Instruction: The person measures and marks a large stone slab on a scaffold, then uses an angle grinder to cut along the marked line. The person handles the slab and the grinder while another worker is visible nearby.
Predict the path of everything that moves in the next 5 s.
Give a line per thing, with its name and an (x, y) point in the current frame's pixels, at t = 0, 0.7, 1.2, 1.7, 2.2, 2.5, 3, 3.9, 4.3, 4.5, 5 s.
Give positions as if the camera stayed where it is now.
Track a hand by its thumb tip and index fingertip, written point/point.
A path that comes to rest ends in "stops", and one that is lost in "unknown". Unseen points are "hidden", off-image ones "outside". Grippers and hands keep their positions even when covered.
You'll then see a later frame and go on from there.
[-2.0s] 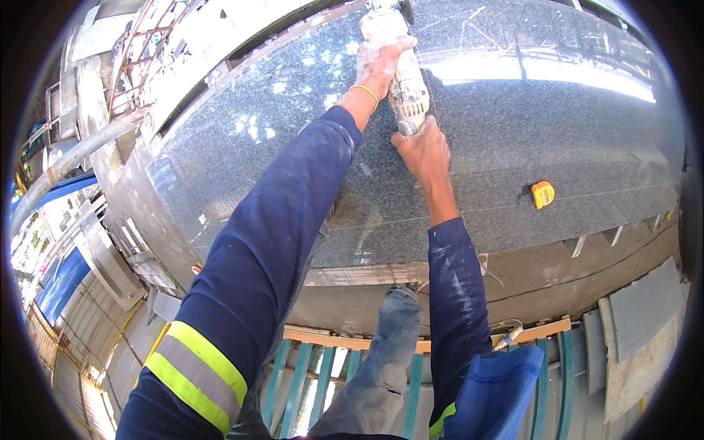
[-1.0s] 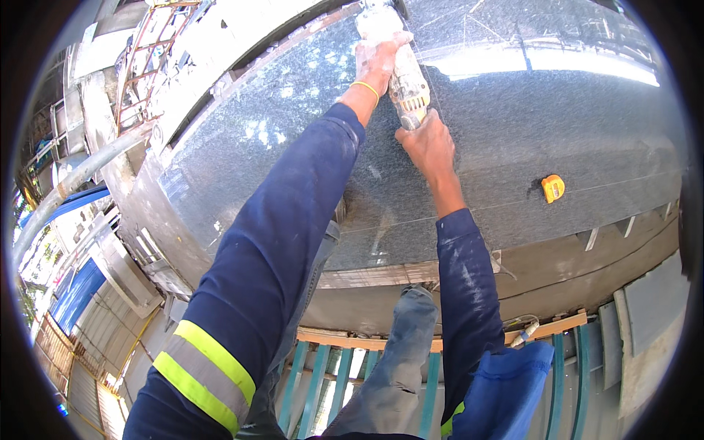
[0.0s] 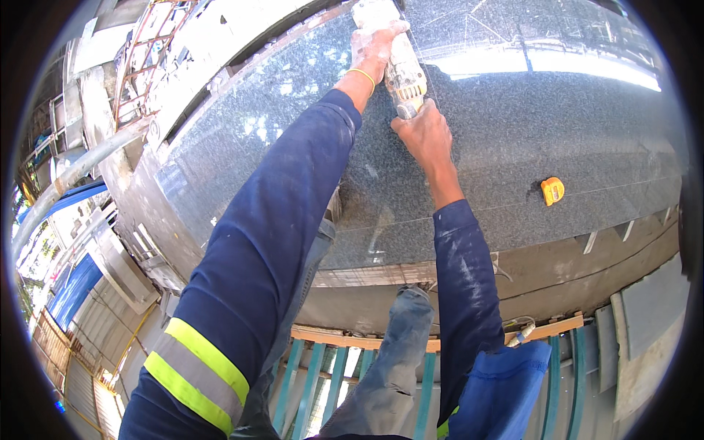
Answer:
white angle grinder: (394, 49) (395, 51) (402, 61) (405, 66) (395, 54) (398, 66) (395, 53) (396, 54) (397, 57) (396, 61) (404, 65)
left hand: (405, 25)/(403, 30) (410, 27)/(407, 32) (413, 35)/(409, 38) (416, 40)/(409, 40) (410, 33)/(404, 34) (414, 41)/(407, 43) (407, 29)/(403, 32) (409, 30)/(403, 35) (409, 33)/(406, 39) (410, 36)/(405, 42) (412, 40)/(407, 43)
right hand: (399, 122)/(420, 114) (399, 124)/(421, 117) (404, 133)/(424, 126) (403, 136)/(425, 130) (399, 127)/(421, 120) (402, 137)/(424, 129) (398, 126)/(420, 118) (398, 127)/(420, 120) (400, 130)/(422, 123) (400, 135)/(422, 127) (404, 137)/(425, 130)

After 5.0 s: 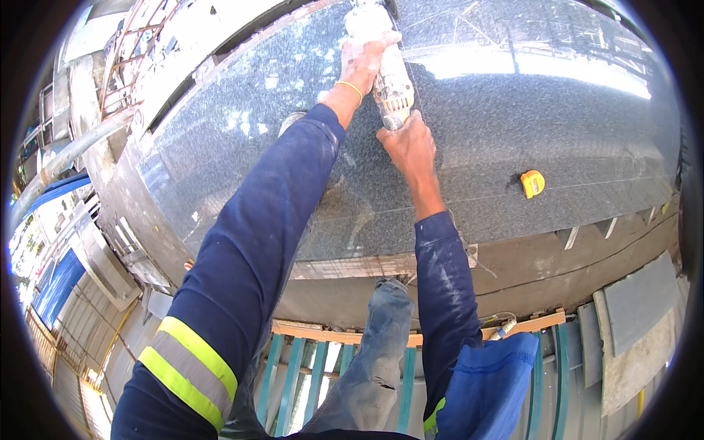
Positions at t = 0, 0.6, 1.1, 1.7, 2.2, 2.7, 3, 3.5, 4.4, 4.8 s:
left hand: (393, 36)/(389, 39) (399, 39)/(394, 44) (392, 32)/(388, 37) (398, 41)/(394, 48) (401, 57)/(397, 59) (403, 69)/(400, 69) (407, 65)/(402, 67) (404, 62)/(400, 64) (402, 61)/(402, 64) (409, 69)/(406, 72)

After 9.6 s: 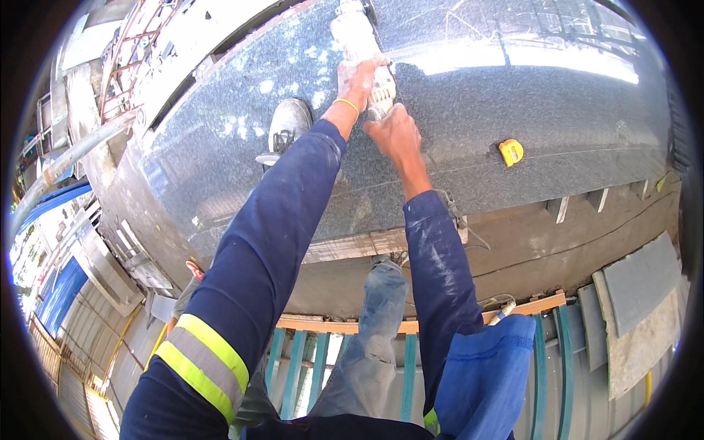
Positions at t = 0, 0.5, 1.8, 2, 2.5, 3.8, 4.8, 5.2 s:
right hand: (370, 124)/(389, 119) (367, 120)/(387, 114) (372, 132)/(392, 127) (371, 127)/(389, 122) (372, 129)/(393, 123) (373, 126)/(392, 121) (373, 129)/(393, 124) (375, 137)/(394, 131)

